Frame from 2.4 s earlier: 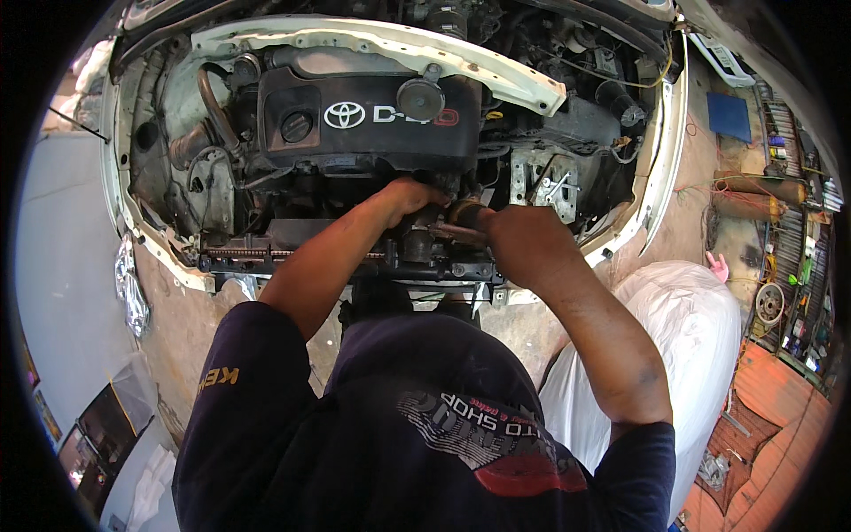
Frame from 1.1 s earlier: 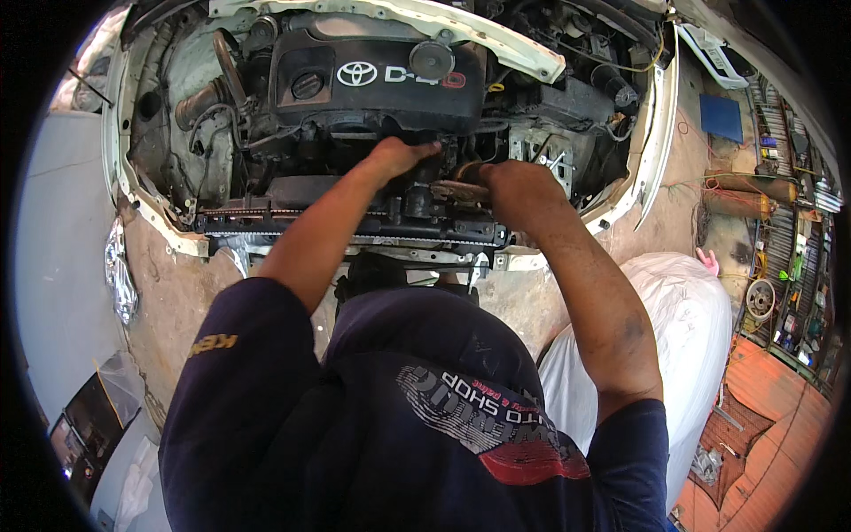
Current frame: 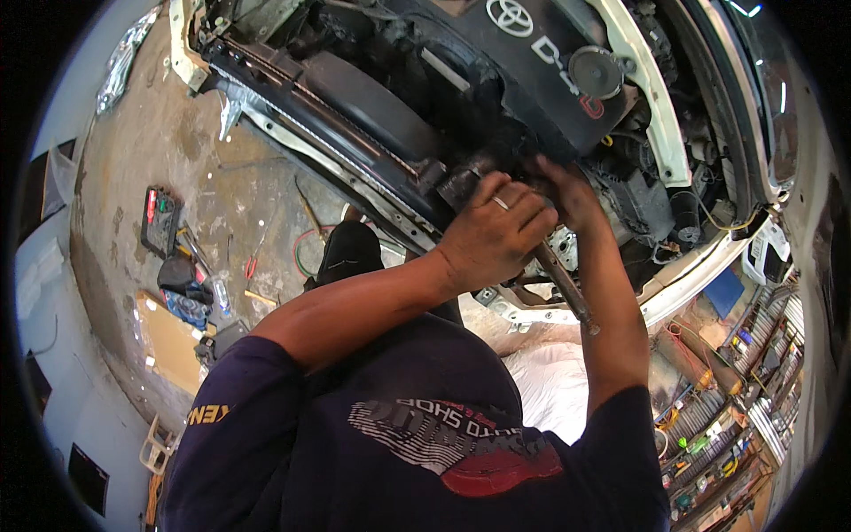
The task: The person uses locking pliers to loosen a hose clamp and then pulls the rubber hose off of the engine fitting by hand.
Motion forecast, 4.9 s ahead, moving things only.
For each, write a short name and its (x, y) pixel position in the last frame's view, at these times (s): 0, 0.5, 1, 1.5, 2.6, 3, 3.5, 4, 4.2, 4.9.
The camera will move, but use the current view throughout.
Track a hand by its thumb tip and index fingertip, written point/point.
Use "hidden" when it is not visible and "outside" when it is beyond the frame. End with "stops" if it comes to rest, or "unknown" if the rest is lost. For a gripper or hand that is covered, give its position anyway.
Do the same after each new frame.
rusty locking pliers with yellow lever: (555, 270) (533, 263) (571, 232) (586, 219) (545, 239) (540, 233) (488, 254) (523, 236) (519, 246) (496, 237)
metal hose clamp: (476, 172) hidden hidden hidden (484, 164) (485, 156) (484, 161) (491, 157) (495, 166) (517, 169)
left hand: (529, 248)/(550, 217) (525, 242)/(484, 162) (540, 223)/(510, 148) (546, 218)/(526, 155) (463, 200)/(469, 124) (450, 189)/(437, 154) (450, 181)/(432, 157) (456, 190)/(428, 160) (458, 193)/(441, 151) (460, 167)/(460, 139)
right hand: (542, 159)/(532, 155) (506, 137)/(489, 133) (513, 142)/(496, 132) (511, 134)/(490, 125) (514, 246)/(545, 195) (507, 217)/(525, 185) (480, 224)/(491, 197) (497, 214)/(515, 186) (494, 228)/(517, 196) (475, 301)/(509, 253)

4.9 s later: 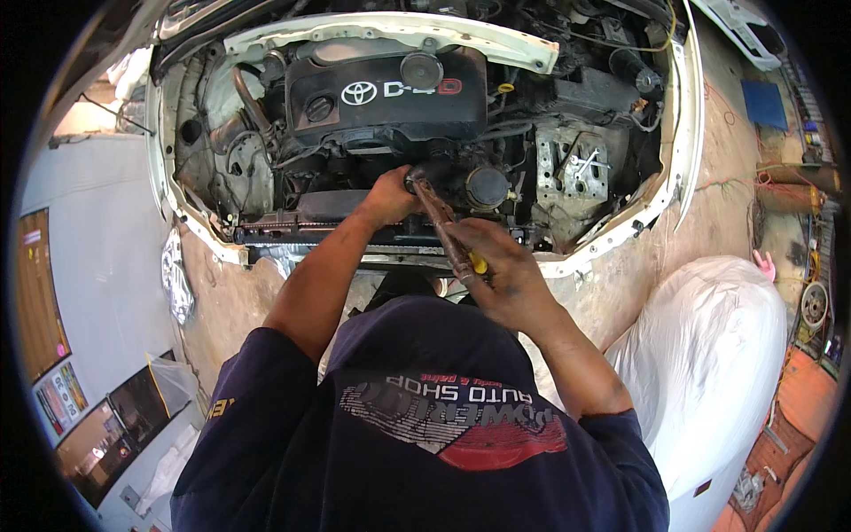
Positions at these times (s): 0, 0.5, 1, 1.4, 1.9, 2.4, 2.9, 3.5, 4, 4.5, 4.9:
rusty locking pliers with yellow lever: (443, 225) (437, 231) (438, 235) (482, 211) (477, 236) (466, 257) (451, 249) (440, 252) (446, 250) (447, 251) (456, 244)
metal hose clamp: (416, 177) (406, 184) (409, 186) (435, 182) (435, 178) hidden hidden hidden hidden hidden hidden
left hand: (431, 198)/(421, 180) (433, 194)/(436, 186) (458, 199)/(435, 184) (454, 222)/(431, 199) (440, 212)/(423, 204) (428, 207)/(419, 197) (423, 207)/(419, 198) (412, 202)/(415, 197) (419, 203)/(423, 202) (422, 195)/(417, 203) (421, 190)/(418, 199)
right hand: (472, 276)/(454, 227) (457, 281)/(431, 223) (441, 311)/(442, 237) (516, 252)/(519, 227) (452, 235)/(470, 215) (416, 191)/(445, 192) (420, 179)/(441, 183) (415, 184)/(443, 180) stops

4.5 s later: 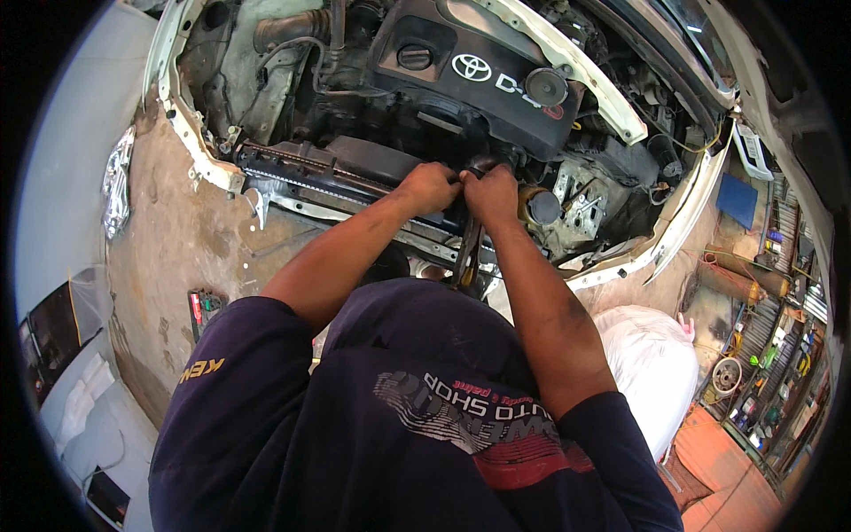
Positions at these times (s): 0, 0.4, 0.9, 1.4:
rusty locking pliers with yellow lever: (469, 243) (477, 239) (487, 216) (493, 230)
left hand: (465, 184)/(450, 188) (464, 179)/(452, 184) (469, 166)/(453, 177) (466, 177)/(447, 181)
right hand: (464, 173)/(489, 175) (462, 170)/(487, 171) (469, 154)/(486, 162) (460, 166)/(481, 164)

